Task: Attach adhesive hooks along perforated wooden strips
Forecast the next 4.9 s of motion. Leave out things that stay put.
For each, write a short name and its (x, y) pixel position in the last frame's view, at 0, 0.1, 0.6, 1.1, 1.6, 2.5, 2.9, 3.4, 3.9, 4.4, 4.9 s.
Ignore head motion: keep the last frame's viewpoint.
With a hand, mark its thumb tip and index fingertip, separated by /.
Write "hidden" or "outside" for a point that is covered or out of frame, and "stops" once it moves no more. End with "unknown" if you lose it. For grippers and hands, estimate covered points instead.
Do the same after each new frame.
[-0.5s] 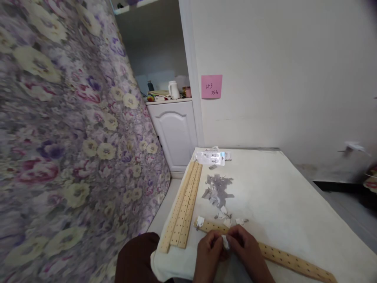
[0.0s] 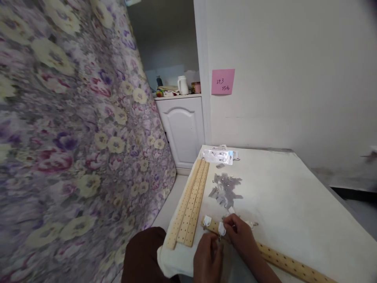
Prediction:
left hand: (222, 243)/(220, 240) (219, 243)/(220, 242) (219, 240)/(222, 239) (219, 242)/(222, 239) (220, 243)/(223, 240) (221, 243)/(224, 240) (220, 242)/(224, 240) (221, 242)/(224, 232) (219, 243)/(223, 232) (220, 242)/(223, 231) (216, 240)/(219, 236)
right hand: (227, 224)/(226, 228) (225, 224)/(224, 228) (227, 223)/(225, 226) (227, 224)/(226, 228) (227, 227)/(225, 229) (228, 229)/(226, 230) (228, 230)/(227, 230) (229, 229)/(228, 229) (231, 227)/(227, 225) (228, 227)/(227, 227) (263, 231)/(259, 231)

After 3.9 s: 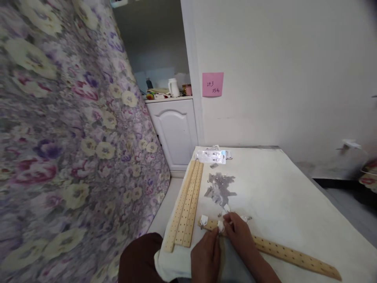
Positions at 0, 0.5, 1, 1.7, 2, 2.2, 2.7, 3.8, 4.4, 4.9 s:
left hand: (217, 241)/(220, 230) (218, 240)/(221, 229) (214, 239)/(217, 235) (219, 236)/(221, 238) (219, 237)/(222, 238) (220, 237)/(222, 239) (219, 238)/(221, 227) (221, 237)/(223, 228) (221, 236)/(223, 228) (219, 238)/(214, 224)
right hand: (227, 224)/(224, 223) (225, 225)/(224, 226) (257, 225)/(254, 225) (229, 229)/(222, 224) (228, 228)/(221, 224) (228, 229)/(220, 224) (228, 228)/(220, 223) (227, 227)/(223, 231) (226, 228)/(223, 232) (254, 217)/(249, 214)

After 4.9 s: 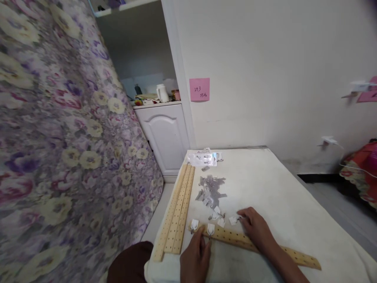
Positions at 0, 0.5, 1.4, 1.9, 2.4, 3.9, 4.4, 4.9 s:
white adhesive hook: (233, 220) (234, 222) (237, 248) (236, 237) (232, 233) (231, 233) (232, 231) (234, 232)
left hand: (208, 242)/(204, 227) (223, 259)/(225, 258) (240, 249)/(240, 262) (232, 250)/(235, 260) (230, 251)/(232, 250) (230, 249)/(233, 249) (228, 250)/(231, 252) (228, 250)/(232, 238)
right hand: (243, 218)/(238, 215) (240, 220)/(237, 221) (239, 244)/(236, 240) (239, 232)/(239, 236) (235, 229)/(236, 232) (234, 233)/(233, 233) stops

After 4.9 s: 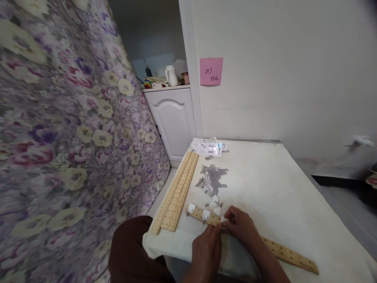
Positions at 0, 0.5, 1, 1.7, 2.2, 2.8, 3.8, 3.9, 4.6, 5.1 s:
perforated wooden strip: (267, 244) (267, 244) (267, 244) (267, 244) (267, 244) (248, 235) (237, 234) (237, 235) (240, 238) (240, 238)
white adhesive hook: (224, 222) (226, 225) (220, 215) stops
white adhesive hook: (217, 211) (217, 211) (217, 211) (226, 207) (233, 204) (235, 207) (235, 207) (235, 207) (235, 207) (241, 213)
white adhesive hook: (215, 199) (215, 199) (215, 197) (226, 197) (234, 196) (241, 203) stops
white adhesive hook: (212, 204) (212, 204) (212, 204) (211, 203) (227, 198) stops
left hand: (219, 236)/(224, 226) (217, 237)/(224, 226) (216, 236)/(222, 227) (214, 238)/(221, 228) (215, 239)/(222, 228) (215, 236)/(220, 228) (214, 237)/(218, 232) stops
right hand: (228, 224)/(227, 221) (226, 223)/(226, 219) (224, 210)/(214, 198) (215, 211)/(208, 202) (234, 198)/(232, 197) (258, 248)/(252, 231) (241, 241)/(242, 239) (242, 242)/(242, 239) (245, 206)/(242, 206) (247, 210)/(249, 215)

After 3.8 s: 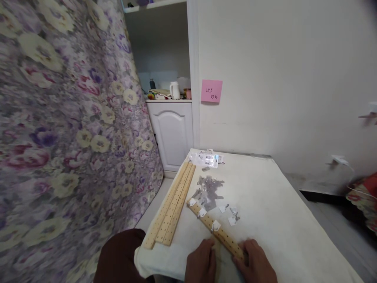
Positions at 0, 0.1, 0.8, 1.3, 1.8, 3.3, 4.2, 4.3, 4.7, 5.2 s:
white adhesive hook: (232, 220) (232, 220) (232, 220) (238, 226) (233, 236) (233, 243) stops
left hand: (212, 251)/(216, 245) (212, 251)/(216, 246) (211, 250)/(215, 246) (212, 249)/(217, 246) (230, 242)/(229, 242) (229, 261)/(230, 257) (228, 254)/(229, 256) (229, 254)/(230, 257) stops
right hand: (238, 255)/(239, 253) (238, 256)/(239, 253) (241, 218)/(239, 218) (244, 222)/(246, 228) (242, 231)/(239, 234) (238, 239)/(239, 241) (237, 243)/(232, 238) (236, 242)/(231, 239) (238, 243)/(232, 237) (237, 245)/(232, 239)

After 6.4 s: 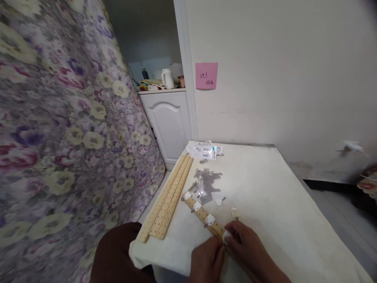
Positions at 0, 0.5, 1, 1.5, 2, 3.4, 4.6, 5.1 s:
white adhesive hook: (235, 213) (235, 213) (235, 213) (235, 213) (235, 213) (239, 234) (246, 249) (248, 261)
left hand: (222, 247)/(223, 255) (223, 248)/(223, 255) (222, 247)/(223, 254) (223, 247)/(224, 255) (220, 249)/(222, 252) (231, 241)/(235, 227) (246, 265)/(239, 257) (234, 277)/(237, 271)
right hand: (230, 238)/(227, 234) (229, 238)/(227, 235) (228, 238)/(228, 234) (228, 238)/(227, 233) (231, 232)/(230, 229) (246, 232)/(248, 234) (247, 243)/(246, 243) (251, 257)/(249, 255)

